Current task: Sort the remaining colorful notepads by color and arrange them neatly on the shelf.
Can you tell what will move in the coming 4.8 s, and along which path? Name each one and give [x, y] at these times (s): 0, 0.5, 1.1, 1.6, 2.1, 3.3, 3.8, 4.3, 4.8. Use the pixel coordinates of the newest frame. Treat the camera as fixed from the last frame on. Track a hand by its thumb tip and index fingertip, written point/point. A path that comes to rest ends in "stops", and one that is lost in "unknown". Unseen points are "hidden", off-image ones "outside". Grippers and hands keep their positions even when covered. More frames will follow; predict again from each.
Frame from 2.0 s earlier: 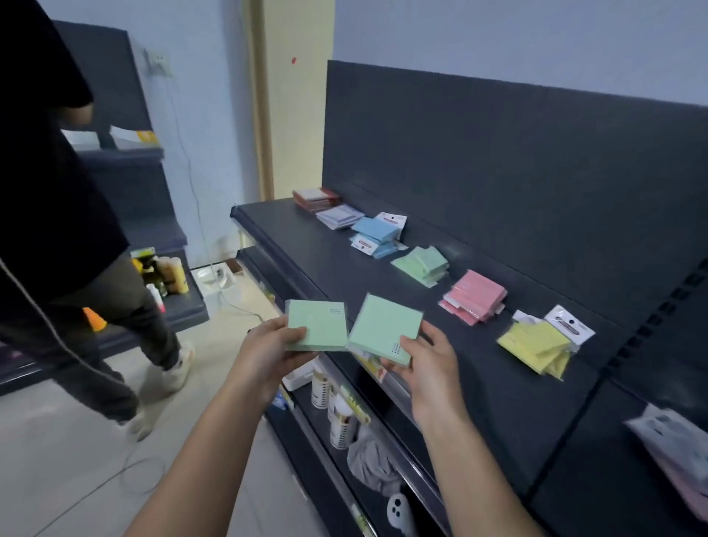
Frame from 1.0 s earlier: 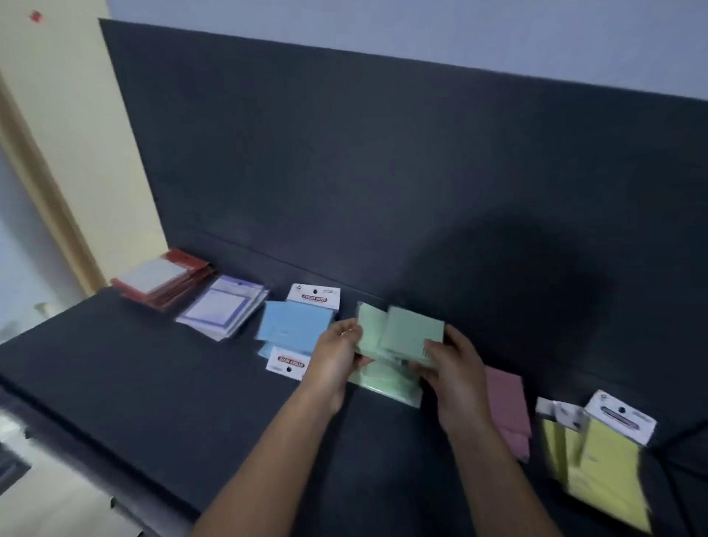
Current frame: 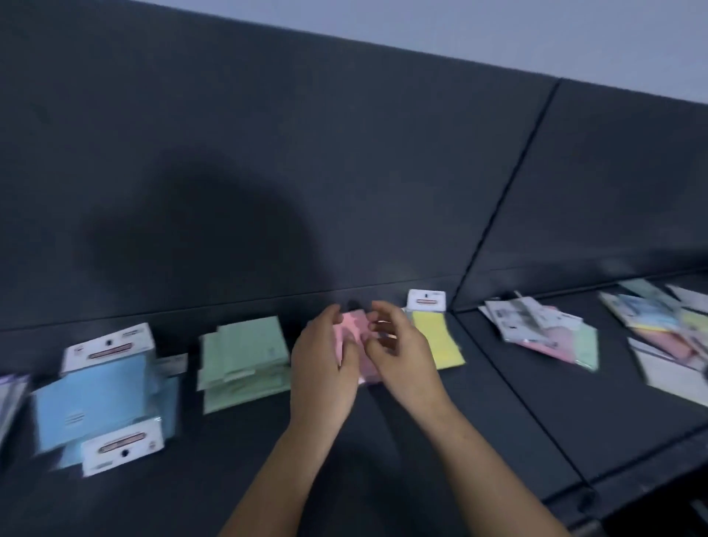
wide yellow sticky note pack: hidden [617, 308] [617, 308] [617, 308] [642, 318] [648, 408] [614, 514] [504, 391] [428, 325]
yellow sticky note pack with white header: hidden outside outside outside [705, 323] [660, 360] [615, 443] [529, 350] [451, 306]
left hand: [347, 334]/[339, 302] outside outside [655, 331]/[638, 317] [673, 324]/[637, 290] [674, 427]/[656, 409] [622, 536]/[612, 508] [505, 391]/[486, 371] [428, 329]/[417, 299]
right hand: [365, 336]/[365, 302] outside outside outside outside/[704, 312] [654, 358]/[667, 339] [616, 425]/[609, 410] [531, 346]/[534, 319] [457, 300]/[454, 281]

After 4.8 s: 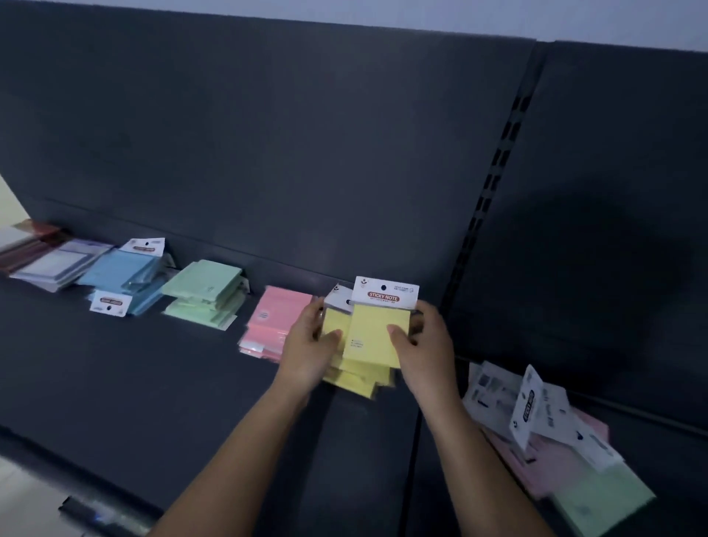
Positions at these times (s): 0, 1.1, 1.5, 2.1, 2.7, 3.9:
wide yellow sticky note pack: [336, 330] [331, 353] [331, 353] [331, 353] [331, 353] hidden
large blue sticky note pack: [500, 399] [500, 399] [500, 384] [498, 359] [517, 383] outside
red and white notepad: [555, 413] [555, 413] [555, 413] [527, 386] [564, 434] outside
left hand: [336, 334]/[338, 298] [463, 426]/[491, 379] [483, 413]/[528, 380] [499, 379]/[514, 368] [533, 408]/[545, 400] [696, 483]/outside
right hand: [391, 323]/[400, 301] [552, 495]/[543, 479] outside/[625, 518] [609, 453]/[600, 437] outside outside

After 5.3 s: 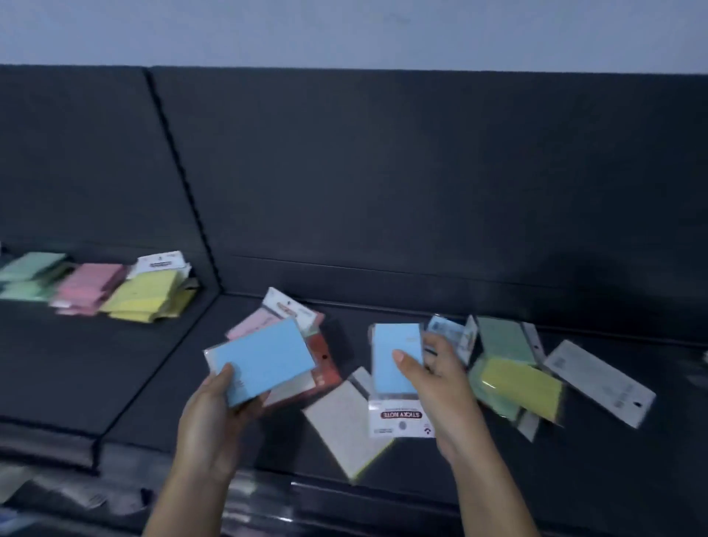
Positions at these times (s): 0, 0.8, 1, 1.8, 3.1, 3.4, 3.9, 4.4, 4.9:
large blue sticky note pack: [261, 360] outside outside outside outside stops
narrow blue sticky note pack: [398, 376] outside outside outside outside stops
red and white notepad: [310, 371] [310, 371] [310, 371] [310, 371] [310, 371] [310, 371] [310, 371] [303, 368] [455, 367]
left hand: [230, 363]/[238, 359] outside outside outside [20, 304]/[31, 289] [87, 409]/[112, 388] [245, 395]/[246, 360] [289, 349]/[289, 344] [432, 359]/[436, 346]
right hand: [395, 351]/[405, 337] outside outside outside [41, 309]/[59, 292] [98, 524]/[131, 497] outside [283, 365]/[302, 350] [448, 377]/[451, 365]

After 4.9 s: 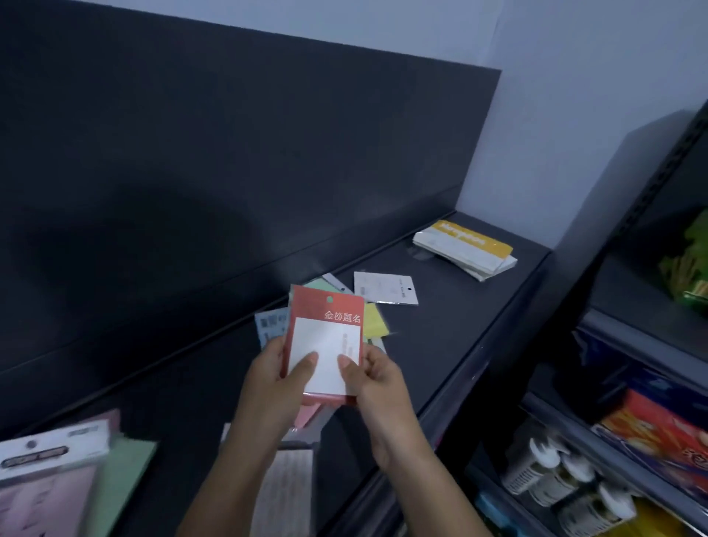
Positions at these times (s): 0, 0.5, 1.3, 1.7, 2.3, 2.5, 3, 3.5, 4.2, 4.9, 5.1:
red and white notepad: [324, 344] [371, 297] [293, 320] [103, 516] hidden hidden hidden hidden hidden hidden hidden
red and white notepad: [385, 288] [401, 283] [353, 265] [235, 402] hidden hidden hidden hidden hidden hidden hidden
left hand: [312, 353]/[310, 338] [371, 296]/[367, 290] [298, 318]/[295, 315] outside/[94, 529] unknown
right hand: [338, 357]/[331, 346] [407, 289]/[401, 280] [365, 259]/[355, 257] [251, 399]/[226, 385] unknown

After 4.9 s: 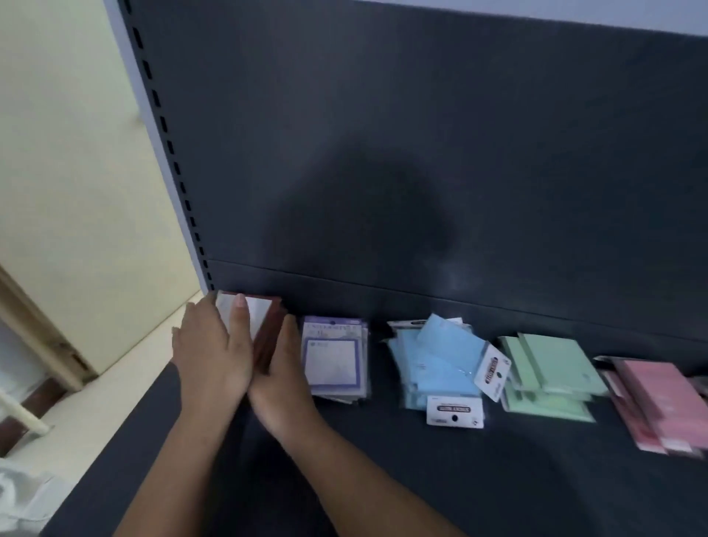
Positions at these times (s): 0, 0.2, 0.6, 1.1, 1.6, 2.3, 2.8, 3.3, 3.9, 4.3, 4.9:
left hand: [233, 297]/[223, 304] [398, 318]/[396, 319] outside outside outside outside outside outside outside outside outside
right hand: [233, 342]/[269, 309] [396, 370]/[411, 319] outside outside outside outside outside outside outside outside outside

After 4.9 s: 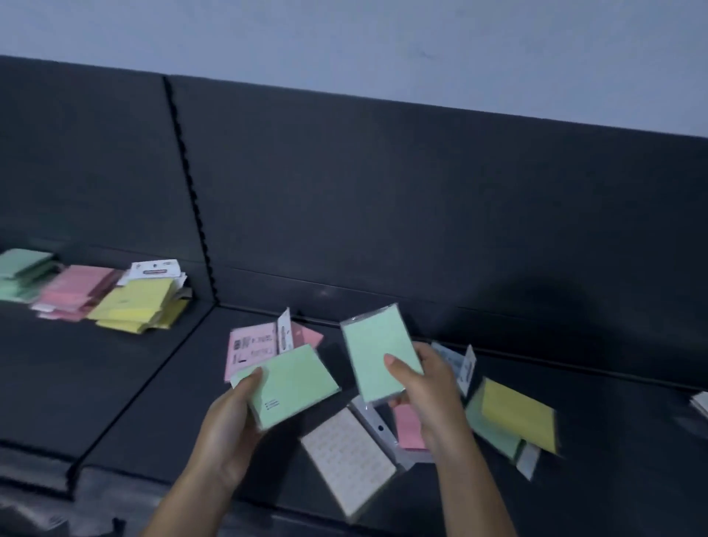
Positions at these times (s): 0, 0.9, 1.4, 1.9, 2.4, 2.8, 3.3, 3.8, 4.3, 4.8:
rectangular green sticky note pack: [285, 385] outside outside outside outside hidden hidden hidden hidden hidden
rectangular green sticky note pack: [382, 352] outside outside outside outside outside hidden hidden hidden hidden
left hand: [266, 374]/[279, 374] outside outside outside outside outside [61, 355]/[88, 321] [179, 423]/[203, 390] [249, 365]/[256, 337] [254, 354]/[259, 329]
right hand: [386, 360]/[389, 352] outside outside outside [9, 255]/[29, 245] [8, 243]/[25, 231] [92, 402]/[119, 377] outside [309, 451]/[330, 427] [322, 376]/[336, 358]

